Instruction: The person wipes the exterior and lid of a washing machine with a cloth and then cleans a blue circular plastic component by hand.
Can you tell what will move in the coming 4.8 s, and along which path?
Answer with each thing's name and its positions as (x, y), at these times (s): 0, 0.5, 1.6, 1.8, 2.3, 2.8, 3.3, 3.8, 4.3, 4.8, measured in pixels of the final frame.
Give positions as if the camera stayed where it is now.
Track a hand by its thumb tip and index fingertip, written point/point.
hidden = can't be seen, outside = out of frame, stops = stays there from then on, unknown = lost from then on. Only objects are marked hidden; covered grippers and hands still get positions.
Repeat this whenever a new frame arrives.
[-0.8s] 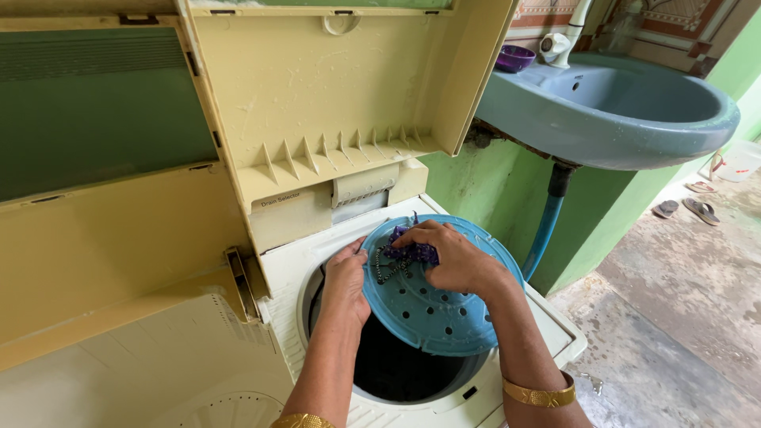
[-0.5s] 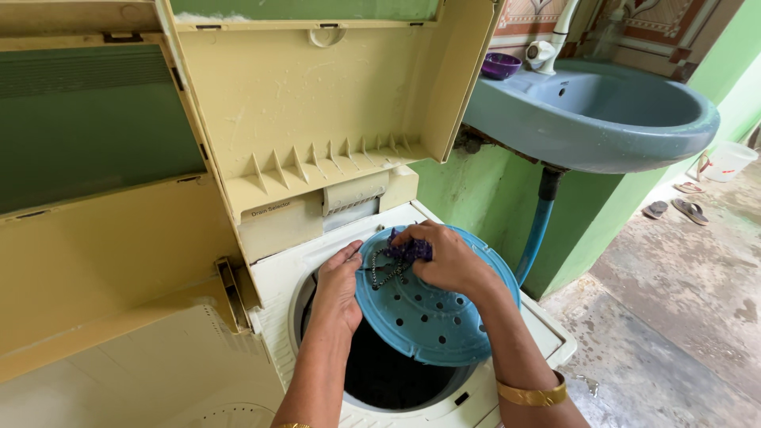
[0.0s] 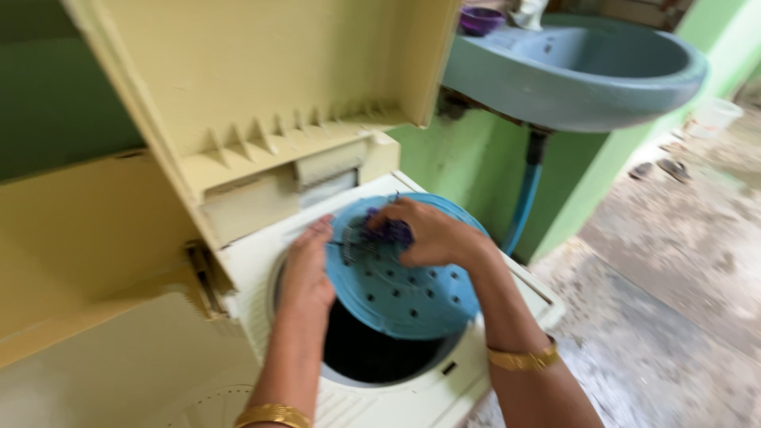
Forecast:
blue perforated plastic disc: (407, 266) (395, 248) (403, 252) (402, 255) (405, 253) (392, 248) (409, 258) (399, 262) stops
purple frayed cloth: (388, 232) (360, 197) (348, 204) (332, 215) (344, 199) (379, 200) (386, 220) (383, 222) (355, 197) (334, 214)
left hand: (329, 226)/(333, 216) (318, 216)/(329, 204) (337, 237)/(341, 213) (335, 232)/(341, 213) (335, 237)/(335, 216) (326, 233)/(323, 212) (334, 231)/(338, 225) (341, 231)/(352, 225) (343, 244)/(342, 209) (338, 245)/(337, 211)
right hand: (407, 259)/(370, 227) (369, 205)/(350, 188) (369, 211)/(342, 203) (366, 226)/(331, 218) (367, 222)/(336, 204) (377, 208)/(379, 194) (383, 242)/(387, 211) (386, 231)/(371, 220) (375, 213)/(346, 201) (359, 230)/(324, 217)

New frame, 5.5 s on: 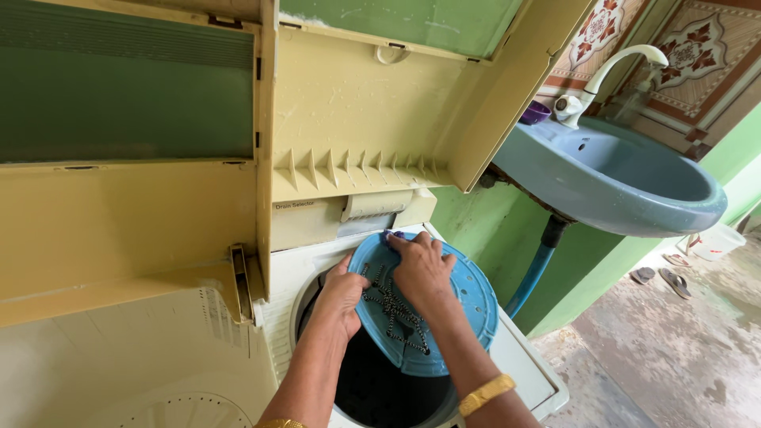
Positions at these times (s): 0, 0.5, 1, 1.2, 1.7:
purple frayed cloth: (395, 239) (384, 241) (421, 241) (384, 249) (411, 242)
left hand: (370, 283)/(373, 248) (369, 283)/(373, 247) (369, 280)/(373, 252) (368, 269)/(376, 267) (374, 275)/(382, 264)
right hand: (408, 268)/(387, 238) (397, 271)/(374, 243) (427, 266)/(409, 238) (409, 271)/(375, 256) (408, 267)/(397, 241)

